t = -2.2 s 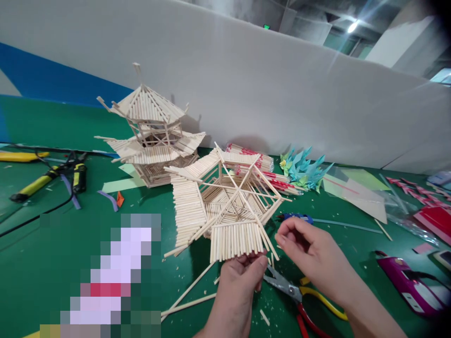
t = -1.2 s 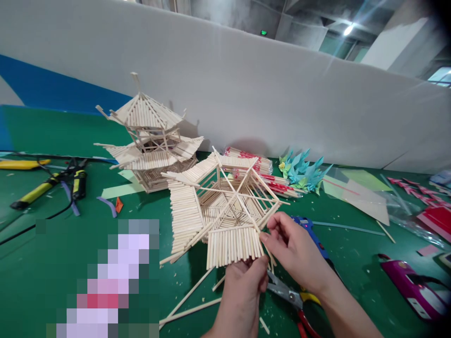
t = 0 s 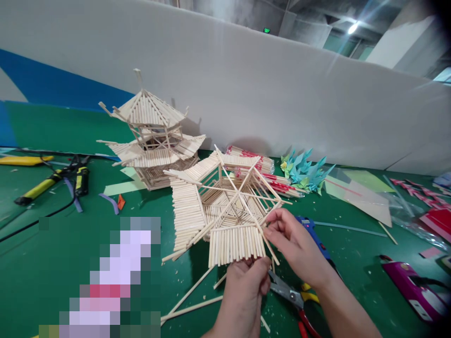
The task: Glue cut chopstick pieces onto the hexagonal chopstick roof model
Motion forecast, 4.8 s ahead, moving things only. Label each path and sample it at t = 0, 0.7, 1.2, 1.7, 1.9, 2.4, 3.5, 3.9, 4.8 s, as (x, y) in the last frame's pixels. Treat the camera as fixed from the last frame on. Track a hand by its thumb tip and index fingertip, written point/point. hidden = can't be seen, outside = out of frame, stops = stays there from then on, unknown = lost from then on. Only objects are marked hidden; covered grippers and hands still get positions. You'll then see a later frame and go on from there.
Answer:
left hand: (271, 257)/(269, 261) (275, 255)/(273, 254) (274, 260)/(268, 257) (270, 257)/(267, 253) (269, 257)/(266, 254) (269, 256)/(266, 249) (268, 254)/(261, 238) (270, 257)/(264, 251) (259, 260)/(266, 238)
right hand: (267, 229)/(267, 225) (261, 240)/(266, 227) (261, 240)/(266, 227) (261, 239)/(265, 228) (261, 239)/(265, 228) (261, 238)/(266, 227) (260, 237)/(264, 226) (269, 232)/(270, 226) (265, 256)/(262, 257)

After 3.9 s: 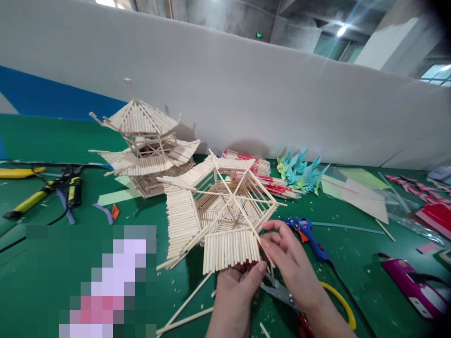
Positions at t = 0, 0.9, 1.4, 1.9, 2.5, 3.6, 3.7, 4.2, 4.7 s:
short chopstick piece: hidden hidden hidden hidden (252, 333) (252, 319) (262, 317) (268, 273) (263, 260)
left hand: (266, 263)/(261, 256) (255, 266)/(261, 243) (256, 264)/(260, 243) (255, 265)/(260, 240) (233, 314)/(247, 313) (252, 323)/outside (263, 321)/outside (269, 279)/(274, 294) (268, 266)/(270, 281)
right hand: (265, 237)/(266, 230) (261, 261)/(259, 262) (259, 261)/(259, 265) (258, 260)/(258, 264) (282, 279)/(277, 277) (283, 309)/(276, 303) (286, 310)/(277, 301) (273, 297)/(277, 293) (273, 278)/(278, 269)

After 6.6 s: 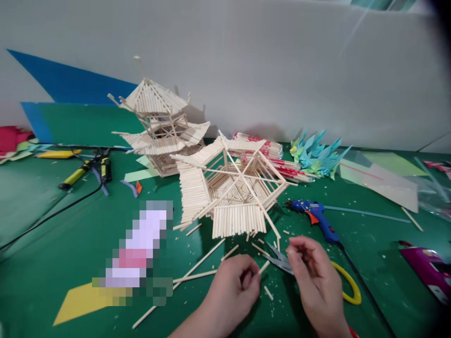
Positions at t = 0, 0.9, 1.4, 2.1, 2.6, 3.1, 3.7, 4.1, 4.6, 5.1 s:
long wooden chopstick: (197, 276) (197, 276) (204, 282) (269, 283) (266, 263) (272, 265) (269, 261) (268, 260) (270, 262) (280, 287)
short chopstick piece: (264, 268) (227, 256) stops
left hand: (258, 273)/(259, 285) (197, 259)/(199, 268) (204, 260)/(207, 269) (273, 269)/(277, 289) (273, 259)/(276, 276) (280, 259)/(283, 272) (271, 242)/(278, 256) (272, 236)/(280, 250) (272, 235)/(278, 244) (273, 249)/(283, 256)
right hand: (289, 255)/(289, 244) (260, 282)/(257, 274) (221, 273)/(220, 277) (294, 243)/(295, 225) (277, 236)/(272, 216) (275, 235)/(268, 217) (275, 236)/(268, 218) (277, 232)/(267, 217) (276, 230)/(266, 218) (324, 242)/(311, 228)

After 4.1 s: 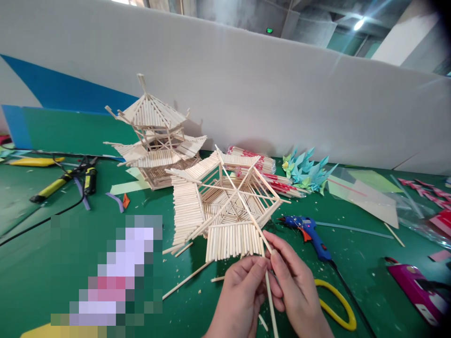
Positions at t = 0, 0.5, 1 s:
long wooden chopstick: (268, 287) (269, 290) (277, 315)
left hand: (270, 258)/(278, 273) (270, 257)/(277, 267) (271, 273)/(281, 280)
right hand: (275, 253)/(265, 236) (274, 251)/(263, 237) (321, 263)/(307, 247)

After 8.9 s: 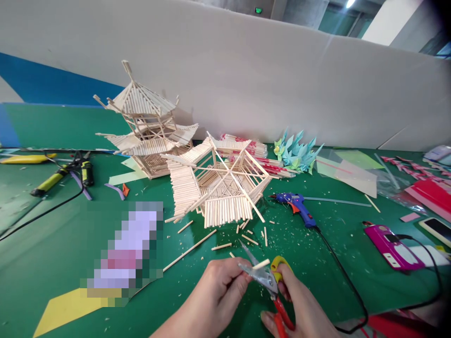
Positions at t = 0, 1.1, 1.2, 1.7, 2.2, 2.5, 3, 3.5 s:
scissors with red and yellow handles: (270, 282) (288, 264) (289, 263) (293, 258) stops
long wooden chopstick: (243, 272) (205, 285) (207, 285) (206, 329) (200, 275) (190, 266) (201, 259) (201, 259)
short chopstick tip: hidden hidden hidden hidden (285, 272) (265, 249) (255, 257) (254, 250)
left hand: (256, 273)/(262, 291) (235, 269)/(238, 283) (238, 269)/(240, 285) (262, 320)/outside (230, 266)/(231, 273) (227, 255)/(229, 253) (251, 264)/(250, 251) (256, 252)/(259, 262)
right hand: (271, 316)/(270, 274) (306, 288)/(304, 258) (307, 287)/(304, 257) (265, 319)/outside (289, 269)/(279, 273) (269, 255)/(261, 254) (262, 260)/(258, 261) (262, 265)/(257, 263)

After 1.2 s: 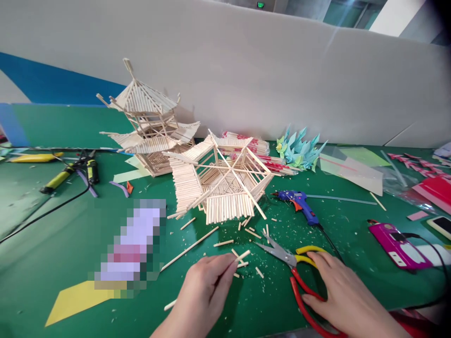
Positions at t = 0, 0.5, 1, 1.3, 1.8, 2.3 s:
long wooden chopstick: (208, 280) (207, 322) (201, 271) (192, 261) (202, 255) (202, 255)
short chopstick tip: hidden hidden (286, 268) (265, 246) (256, 253) (254, 247)
left hand: (239, 265)/(241, 280) (262, 315)/(251, 335) (231, 262)/(232, 269) (229, 251)/(230, 250) (252, 260)/(251, 248) (257, 248)/(260, 258)
right hand: (308, 284)/(305, 254) (265, 314)/(270, 337) (290, 266)/(280, 269) (270, 252)/(262, 251) (263, 257)/(258, 257) (263, 262)/(258, 259)

